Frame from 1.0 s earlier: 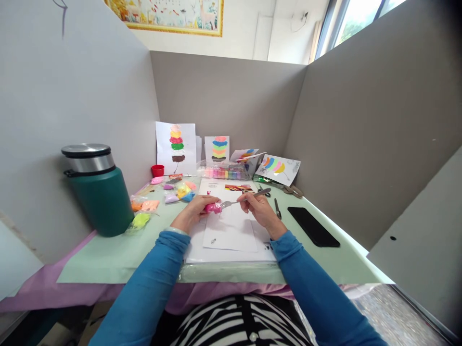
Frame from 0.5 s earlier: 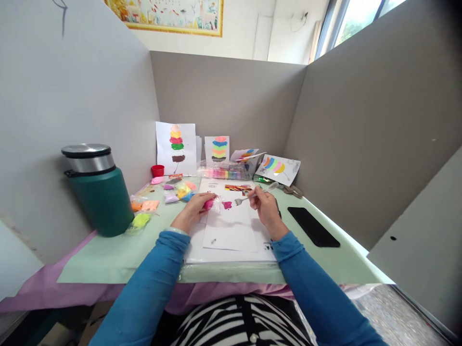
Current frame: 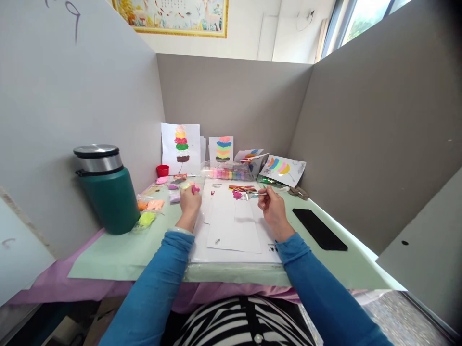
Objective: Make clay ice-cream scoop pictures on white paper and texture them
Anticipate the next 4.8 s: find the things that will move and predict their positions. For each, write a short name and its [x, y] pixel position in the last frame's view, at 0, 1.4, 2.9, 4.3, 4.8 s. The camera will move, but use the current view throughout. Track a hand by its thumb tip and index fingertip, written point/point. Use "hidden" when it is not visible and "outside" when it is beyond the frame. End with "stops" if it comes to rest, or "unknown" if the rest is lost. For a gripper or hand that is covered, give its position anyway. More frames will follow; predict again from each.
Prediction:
metal fork: [256, 195] [253, 202] [245, 197] [250, 194] [262, 205]
small lump of magenta clay: [237, 195] hidden [222, 201] [222, 201] hidden
right hand: [267, 184]/[262, 193] [263, 185]/[258, 196] [249, 191]/[242, 196] [261, 184]/[254, 193] [273, 199]/[268, 195]

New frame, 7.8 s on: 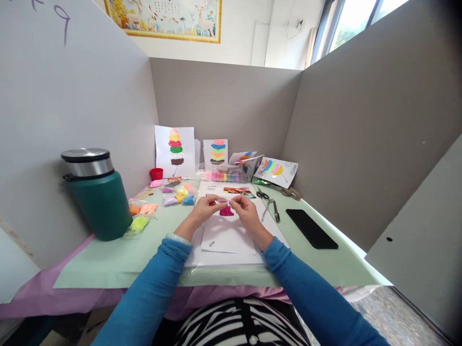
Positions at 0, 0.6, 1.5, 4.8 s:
small plastic bag of magenta clay: [227, 210] [226, 215] [224, 213] [183, 204]
left hand: [228, 204]/[227, 203] [226, 204]/[224, 207] [225, 204]/[223, 206] [211, 130]/[212, 133]

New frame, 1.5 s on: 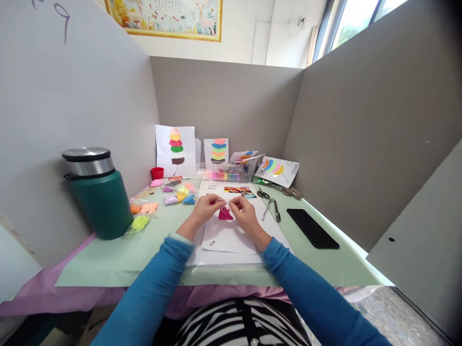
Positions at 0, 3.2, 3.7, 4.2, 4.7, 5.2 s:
small plastic bag of magenta clay: [225, 212] [183, 203] stops
left hand: [226, 203]/[224, 205] [212, 129]/[213, 132] unknown

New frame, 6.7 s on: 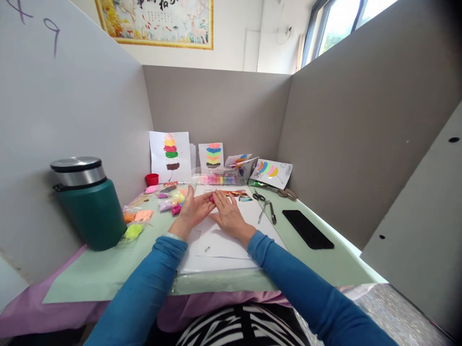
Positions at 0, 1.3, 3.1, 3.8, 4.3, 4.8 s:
left hand: [191, 185]/[217, 189] [199, 187]/[219, 191] [213, 198]/[211, 203] [212, 198]/[211, 202] [213, 198]/[212, 202] [216, 206]/[212, 205]

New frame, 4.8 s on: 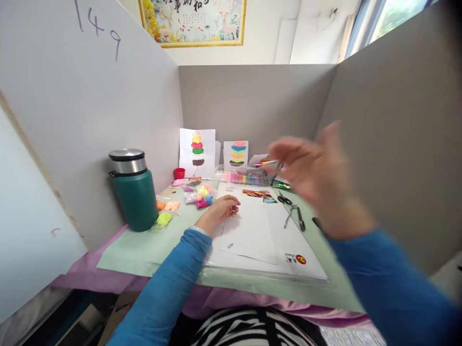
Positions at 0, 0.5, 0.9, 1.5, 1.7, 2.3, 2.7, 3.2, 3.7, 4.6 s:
small lump of magenta clay: hidden hidden [235, 212] [237, 202] [238, 203] hidden hidden hidden hidden hidden
white paper sheet with pencil sketch: [249, 232] [249, 232] [249, 232] [249, 232] [249, 232] [249, 232] [249, 232] [250, 232] [254, 238] [248, 241]
left hand: [242, 204]/[237, 203] [245, 208]/[246, 206] [243, 207]/[242, 208] [237, 194]/[242, 199] [232, 189]/[246, 197] [227, 186]/[244, 194] [236, 200]/[237, 199] [228, 198]/[227, 206] stops

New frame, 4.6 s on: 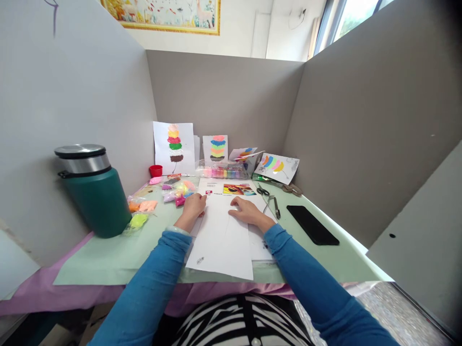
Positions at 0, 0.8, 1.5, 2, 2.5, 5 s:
white paper sheet with pencil sketch: [224, 235] [226, 220] [251, 202] [233, 215] [230, 229] [221, 217]
blank white paper sheet: hidden hidden [218, 215] [222, 176] [194, 167] [166, 191]
left hand: [207, 196]/[206, 204] [215, 201]/[213, 205] [219, 197]/[217, 200] [212, 196]/[209, 199] [192, 183]/[190, 187] [210, 194]/[203, 198]
right hand: [231, 210]/[231, 206] [244, 190]/[243, 188] [269, 182]/[267, 180] [254, 187]/[254, 184] [243, 201]/[243, 199] [236, 203]/[237, 199]

